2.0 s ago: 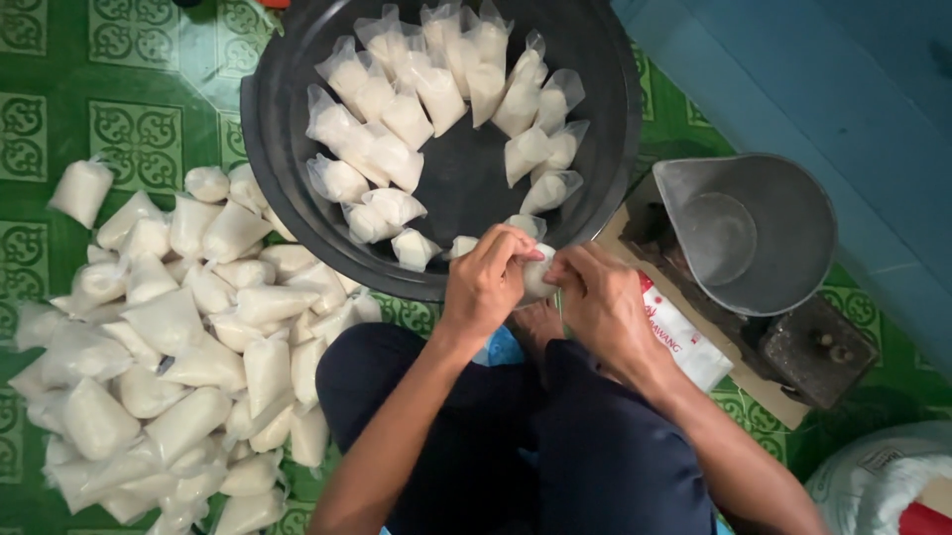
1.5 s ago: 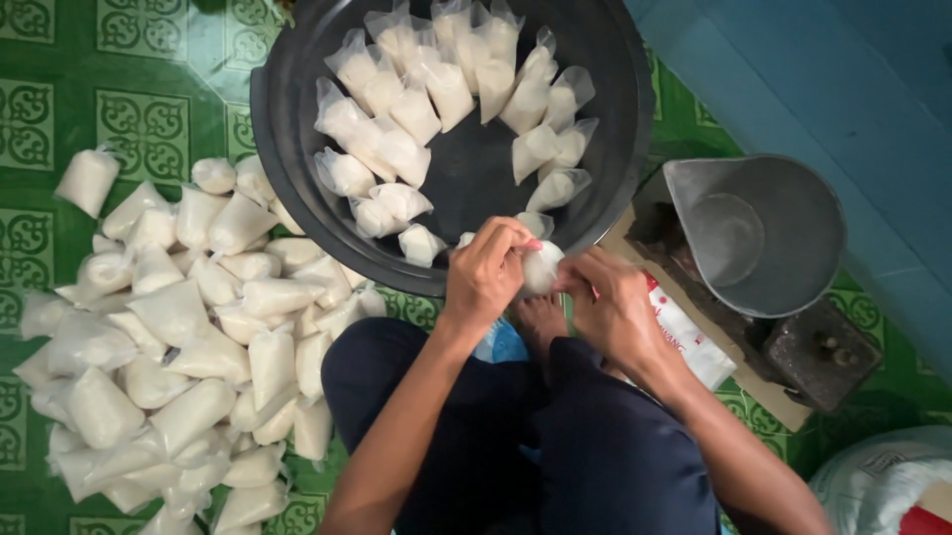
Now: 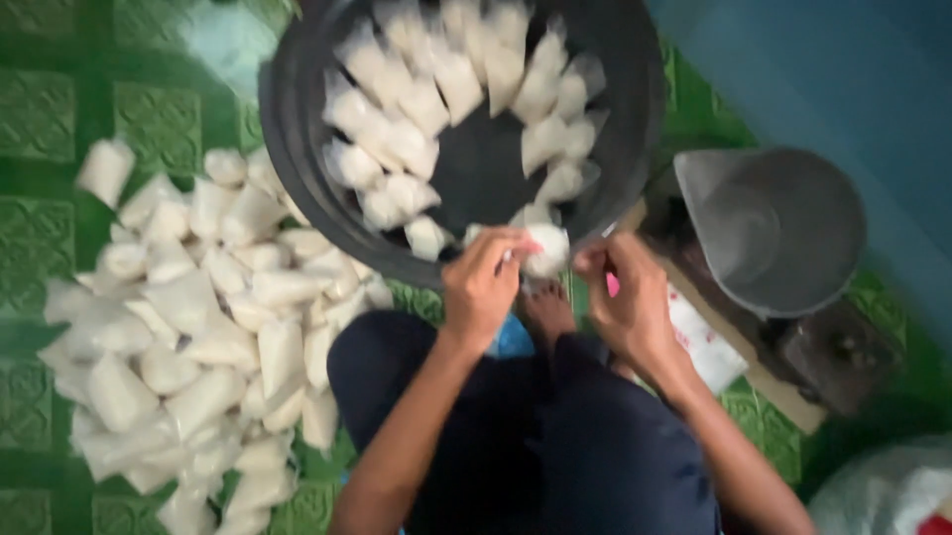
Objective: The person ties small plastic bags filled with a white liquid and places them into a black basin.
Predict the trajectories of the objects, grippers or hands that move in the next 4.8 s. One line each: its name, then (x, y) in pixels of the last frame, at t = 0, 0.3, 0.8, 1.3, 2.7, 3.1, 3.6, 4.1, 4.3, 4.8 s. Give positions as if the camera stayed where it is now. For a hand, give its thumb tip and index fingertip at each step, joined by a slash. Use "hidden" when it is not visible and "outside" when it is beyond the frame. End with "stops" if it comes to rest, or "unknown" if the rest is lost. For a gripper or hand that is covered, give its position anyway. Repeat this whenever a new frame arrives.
small plastic bag with white filling: (544, 250) (548, 263) (548, 263) (554, 257) (553, 274) (546, 258) (549, 258) (551, 263) stops
left hand: (533, 235)/(532, 246) (539, 238)/(543, 244) (535, 257)/(546, 261) (538, 259)/(541, 288) (551, 265)/(547, 267) (543, 269)/(546, 288) (542, 250)/(549, 269) (567, 247)/(540, 237) (569, 250)/(557, 247) (564, 244)/(558, 245)
right hand: (589, 257)/(588, 264) (561, 277)/(556, 258) (561, 272)/(581, 265) (576, 257)/(592, 257) (557, 251)/(562, 251) (565, 240)/(571, 245) (573, 234)/(574, 237) (560, 235)/(580, 219) (557, 232)/(563, 229) (565, 232)/(563, 226)

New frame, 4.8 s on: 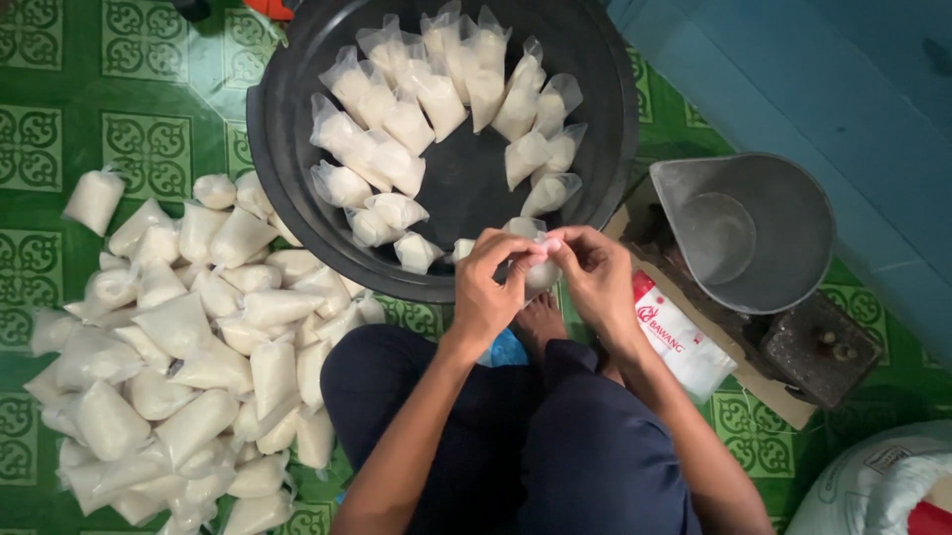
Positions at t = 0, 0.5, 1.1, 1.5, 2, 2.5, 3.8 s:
left hand: (545, 252)/(540, 254) (545, 248)/(533, 216) (531, 244)/(516, 217) (530, 257)/(552, 248) (531, 263)/(531, 260) (532, 259)/(514, 253) (522, 251)/(517, 260)
right hand: (547, 241)/(544, 236) (551, 243)/(543, 240) (545, 259)/(547, 264) (544, 272)/(548, 276) (541, 275)/(542, 278) (557, 252)/(551, 264) (540, 264)/(538, 277)

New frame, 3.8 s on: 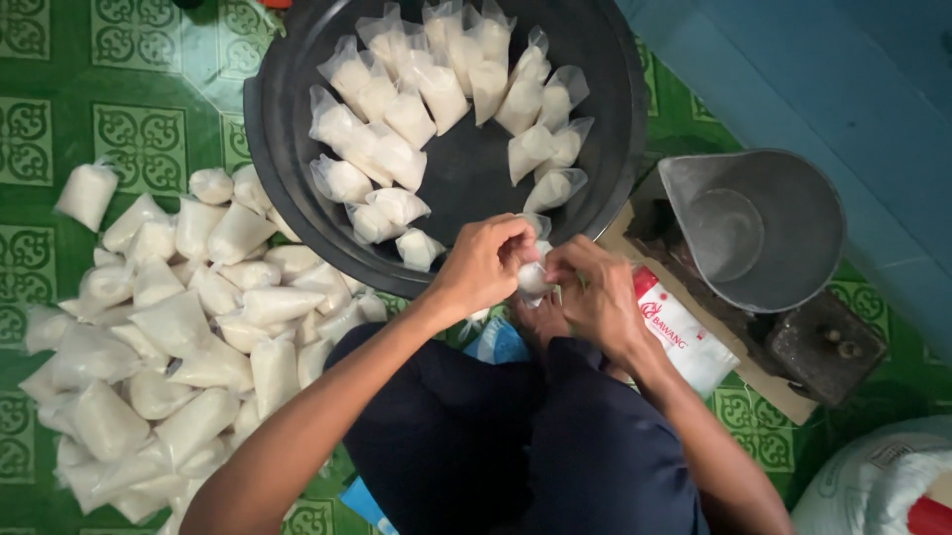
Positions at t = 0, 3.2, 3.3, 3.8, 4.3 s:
small plastic bag with white filling: (534, 275) (514, 304) stops
left hand: (530, 252)/(526, 261) (566, 531)/(568, 429) outside/(580, 423) (691, 511)/(713, 370) (582, 438)/(581, 408)
right hand: (549, 265)/(546, 278) (747, 505)/(738, 422) (721, 475)/(716, 397) (717, 514)/(694, 520) (430, 157)/(430, 158)

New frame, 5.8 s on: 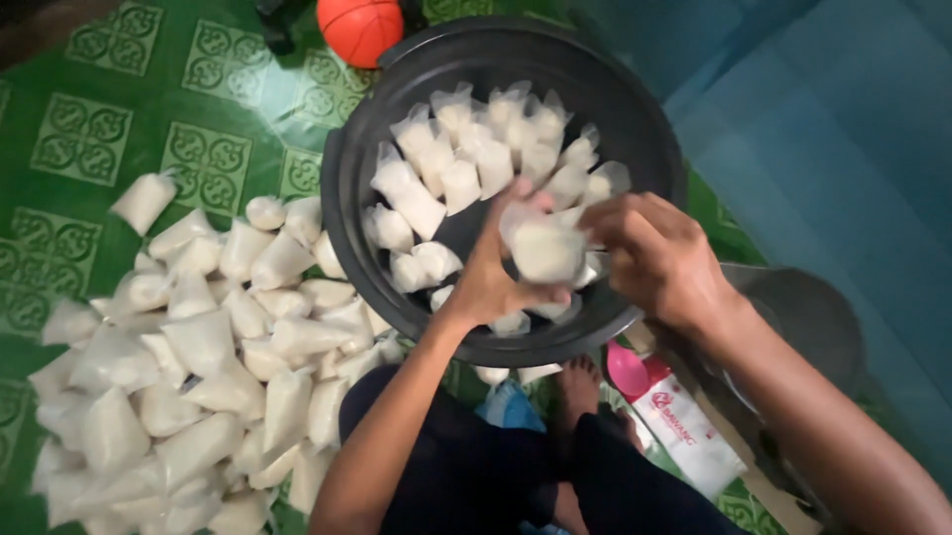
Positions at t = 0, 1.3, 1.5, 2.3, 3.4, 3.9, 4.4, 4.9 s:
small plastic bag with white filling: (544, 248) (613, 388) (613, 394) (605, 393) (613, 465) (631, 463) (606, 406) (591, 401)
left hand: (574, 311)/(521, 194) (651, 470)/(643, 369) (651, 472)/(642, 371) (640, 438)/(627, 385) (632, 521)/(630, 441) (632, 514)/(642, 418) (627, 460)/(627, 392) (630, 444)/(625, 374)
right hand: (611, 239)/(587, 239) outside (740, 504)/(752, 505) (708, 436)/(700, 373) (682, 490)/(717, 487) (694, 448)/(691, 440) (682, 456)/(629, 355) (634, 421)/(636, 409)

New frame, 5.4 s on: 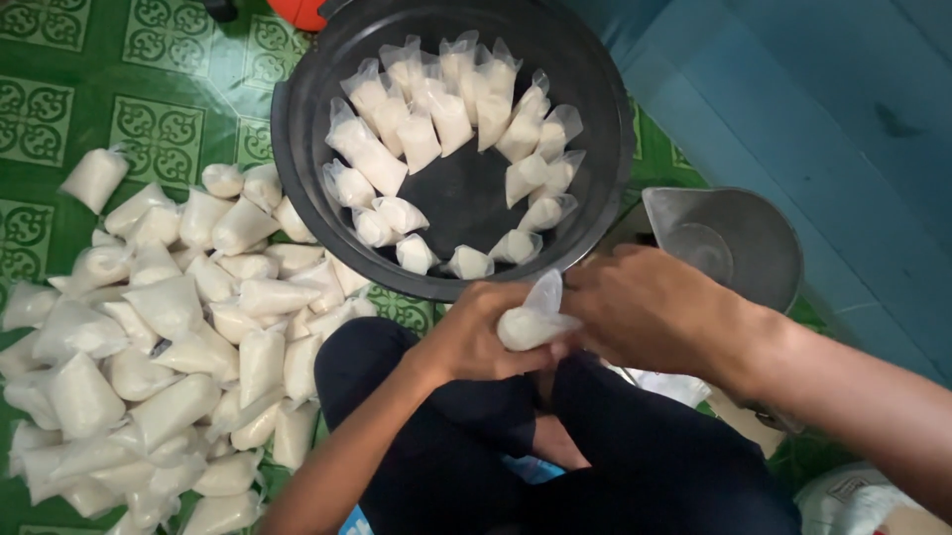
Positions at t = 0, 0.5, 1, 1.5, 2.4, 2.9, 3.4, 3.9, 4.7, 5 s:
small plastic bag with white filling: (533, 324) (539, 352) (544, 334) (538, 336) (519, 323) (509, 296) (509, 281) (512, 289) (524, 313) (517, 318)
left hand: (560, 349)/(547, 323) (556, 385)/(555, 335) (569, 363)/(557, 336) (569, 359)/(554, 342) (554, 350)/(543, 314) (516, 287)/(507, 276) (493, 279)/(498, 264) (497, 295)/(488, 252) (491, 301)/(490, 291) (491, 299)/(488, 295)
right hand: (572, 345)/(579, 315) (608, 349)/(617, 351) (569, 357)/(564, 293) (559, 340)/(553, 321) (554, 319)/(548, 297) (542, 283)/(541, 281) (516, 280)/(536, 264) (518, 278)/(524, 272) (530, 332)/(546, 284) (528, 302)/(525, 279)

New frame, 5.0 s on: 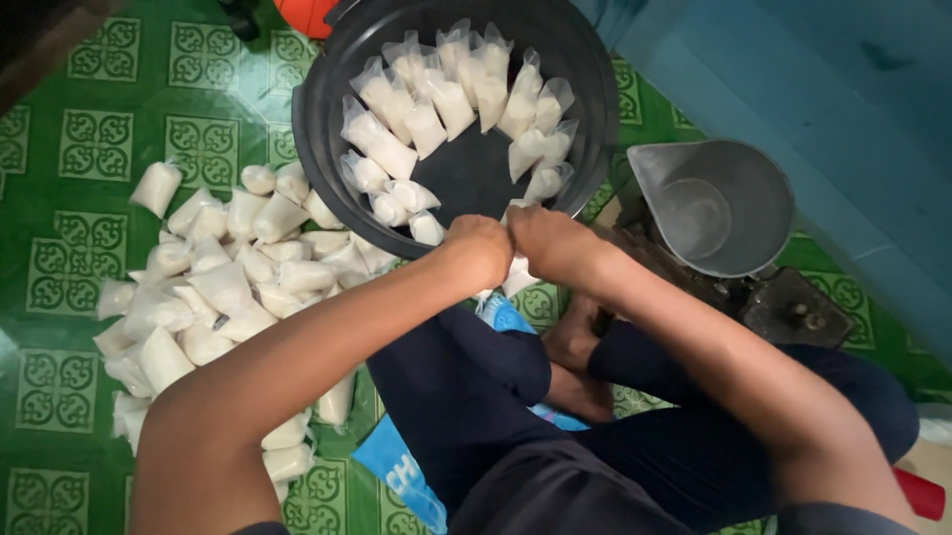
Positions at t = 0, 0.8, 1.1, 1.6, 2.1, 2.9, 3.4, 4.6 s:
small plastic bag with white filling: (519, 272) (512, 264) (513, 270) (518, 265) (514, 294) (524, 274) (532, 258) (666, 268)
left hand: (494, 257)/(493, 255) (485, 247)/(483, 258) (485, 251)/(482, 269) (480, 275)/(469, 282) (499, 295)/(484, 298) (608, 293)/(586, 289) (497, 280)/(490, 274) (613, 251)/(590, 250)
right hand: (526, 256)/(523, 236) (534, 245)/(539, 255) (539, 253)/(537, 264) (567, 269)/(567, 274) (532, 281)/(551, 294) (507, 280)/(514, 280) (581, 233)/(577, 242) (567, 252)/(555, 268)

